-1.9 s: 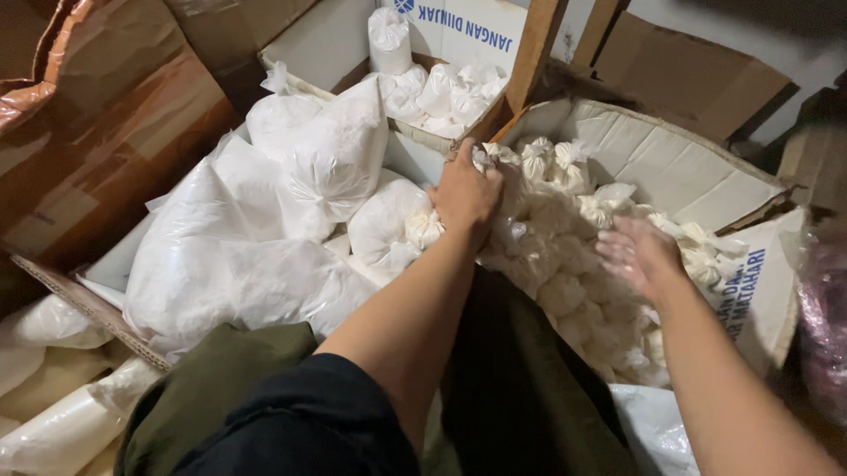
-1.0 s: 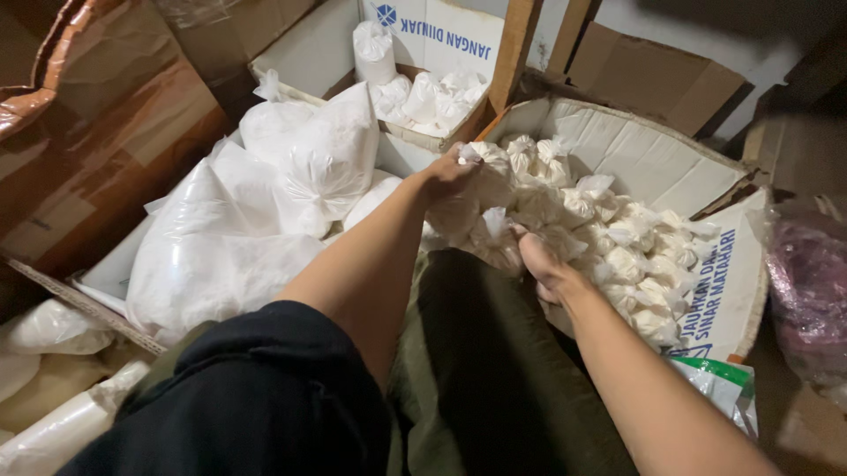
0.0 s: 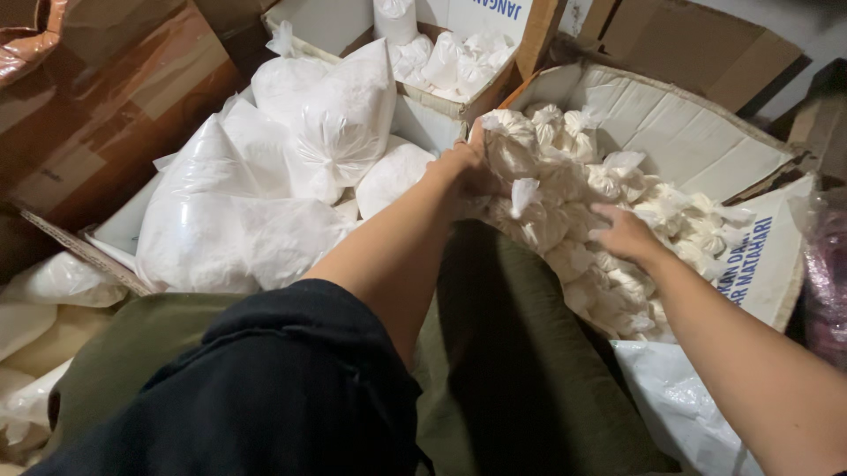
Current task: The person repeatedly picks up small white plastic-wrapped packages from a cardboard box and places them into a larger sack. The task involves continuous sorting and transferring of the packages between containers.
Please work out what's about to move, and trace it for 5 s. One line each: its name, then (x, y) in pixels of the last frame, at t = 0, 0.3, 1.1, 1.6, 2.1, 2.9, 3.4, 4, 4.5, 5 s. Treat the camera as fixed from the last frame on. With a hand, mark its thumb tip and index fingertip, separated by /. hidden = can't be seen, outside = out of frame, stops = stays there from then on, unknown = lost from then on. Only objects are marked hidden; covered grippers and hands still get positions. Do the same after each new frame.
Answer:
left hand: (519, 196)/(471, 113) (508, 191)/(474, 112) (505, 188)/(472, 112) (507, 181)/(471, 109) (509, 184)/(471, 108) (465, 172)/(469, 159) (438, 186)/(433, 186) (420, 199)/(428, 193) (422, 185)/(436, 180) (642, 176)/(651, 162)
right hand: (593, 229)/(597, 205) (577, 260)/(577, 244) (544, 212)/(545, 202) (572, 176)/(568, 145) (553, 188)/(540, 169) (544, 215)/(536, 208) (537, 220)/(534, 215) (532, 217)/(534, 204) (559, 225)/(551, 211) (709, 293)/(692, 284)

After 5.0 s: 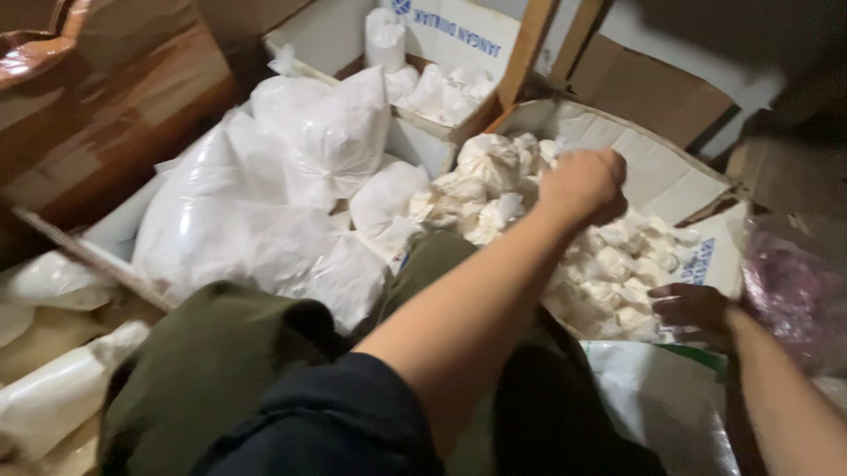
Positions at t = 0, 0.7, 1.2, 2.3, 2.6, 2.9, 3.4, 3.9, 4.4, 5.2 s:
left hand: (607, 193)/(613, 182) (617, 308)/(601, 288) (587, 312)/(577, 291) (577, 304)/(571, 283) (576, 304)/(571, 284) (576, 304)/(570, 285) (579, 302)/(572, 286) (580, 302)/(573, 287) (584, 303)/(577, 291) (587, 303)/(579, 295)
right hand: (662, 297)/(648, 290) (596, 324)/(594, 319) (587, 312)/(579, 314) (564, 243)/(561, 222) (550, 259)/(559, 247) (541, 260)/(553, 248) (540, 252)/(535, 238) (543, 252)/(541, 240) (572, 204)/(574, 181) (571, 192)/(574, 173)

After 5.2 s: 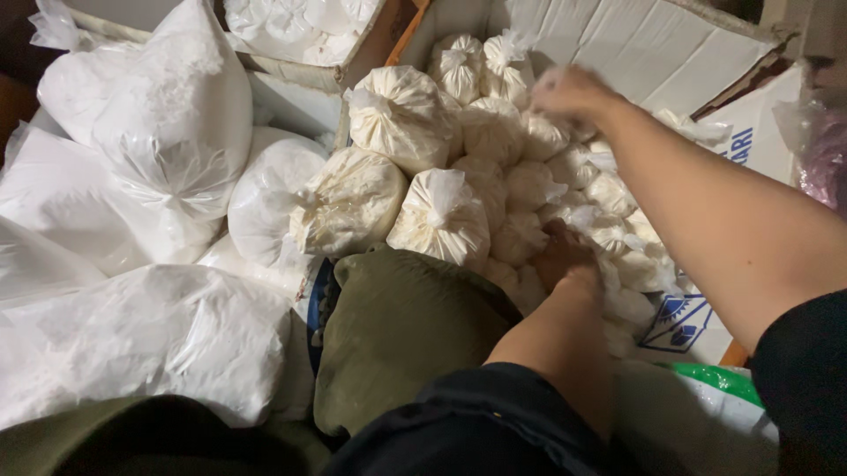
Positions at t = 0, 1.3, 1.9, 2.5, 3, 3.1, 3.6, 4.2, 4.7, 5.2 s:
small knotted bag of cream powder: (507, 70) (504, 62) (525, 52) (510, 71) stops
left hand: (585, 254)/(575, 241) (497, 92)/(491, 76) (508, 79)/(500, 69) (497, 88)/(486, 68) (511, 78)/(503, 69) (511, 77)/(504, 69) (502, 71)/(492, 60) (522, 78)/(520, 62) (578, 180)/(593, 154) (562, 206)/(563, 166)
right hand: (544, 108)/(544, 77) (509, 60)/(507, 54) (524, 45)/(531, 58) (525, 38)/(520, 45) (578, 81)/(565, 94) (575, 82)/(564, 94) (562, 97)/(561, 104) (530, 131)/(532, 123) (616, 165)/(626, 136) (606, 201)/(611, 189)

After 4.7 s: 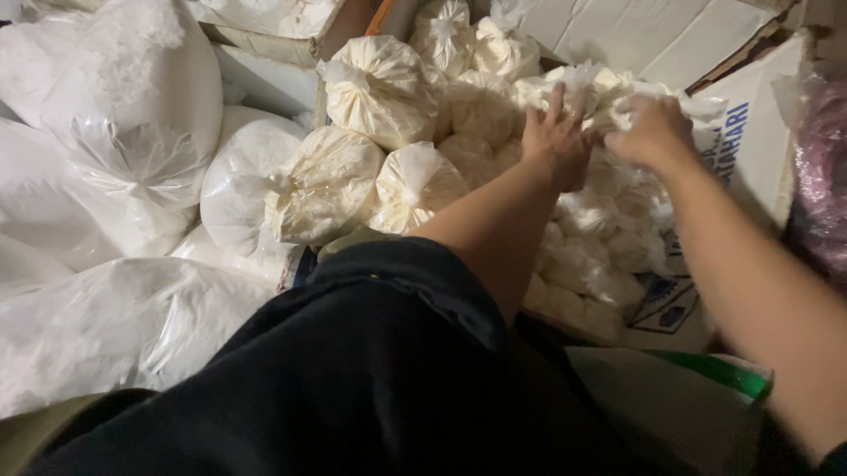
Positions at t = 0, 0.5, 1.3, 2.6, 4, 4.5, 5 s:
left hand: (578, 160)/(592, 132) (561, 187)/(560, 146) (417, 234)/(434, 102) (358, 273)/(362, 220) outside outside outside
right hand: (616, 143)/(625, 112) (605, 180)/(608, 169) (465, 257)/(454, 243) (418, 203)/(420, 179) outside outside outside

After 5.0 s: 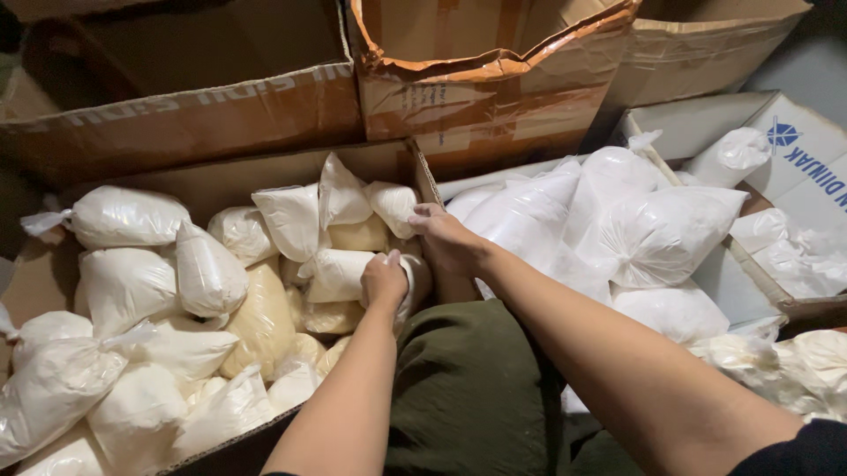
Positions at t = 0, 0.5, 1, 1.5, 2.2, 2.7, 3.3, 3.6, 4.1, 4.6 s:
long plastic bag of white powder: (412, 280) (382, 269) (414, 227) (549, 187) outside outside outside outside outside outside
left hand: (395, 253)/(392, 265) (323, 262)/(340, 277) (352, 200)/(380, 207) (475, 125)/(507, 136) outside/(807, 250) outside outside outside outside outside
right hand: (408, 220)/(409, 208) (393, 238)/(417, 207) (414, 226)/(442, 160) (586, 184)/(611, 129) outside outside outside outside outside outside

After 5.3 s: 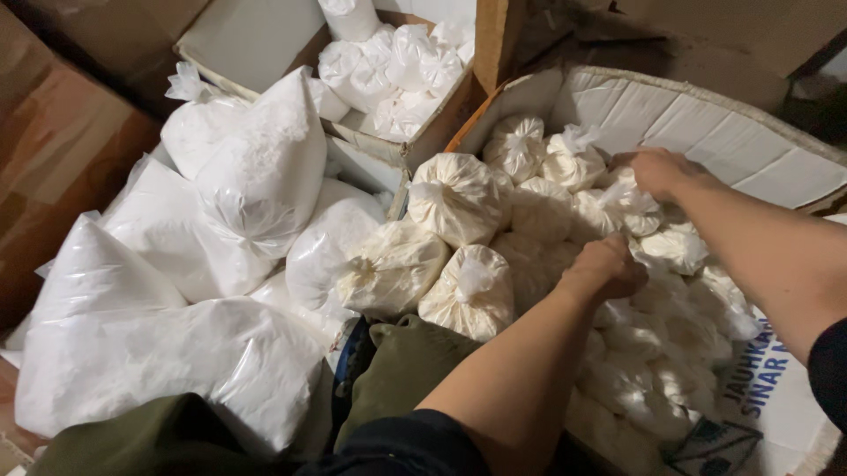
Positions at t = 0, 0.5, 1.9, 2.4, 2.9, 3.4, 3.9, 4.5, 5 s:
long plastic bag of white powder: (619, 180) (616, 190) (619, 201) (619, 201) (639, 192) (628, 180) (621, 178) (620, 193) hidden
left hand: (636, 273)/(620, 251) (617, 242)/(600, 203) (582, 330)/(579, 316) (580, 294)/(587, 279) (632, 181)/(624, 183) (619, 170)/(623, 157) (608, 185)/(605, 184) (609, 297)/(600, 259) (579, 316)/(585, 294)
right hand: (641, 179)/(610, 164) (624, 194)/(616, 169) (573, 311)/(578, 289) (624, 276)/(607, 267) (655, 194)/(660, 179) (653, 192)/(639, 160) (648, 187)/(639, 177) (580, 274)/(582, 254) (577, 304)/(588, 295)

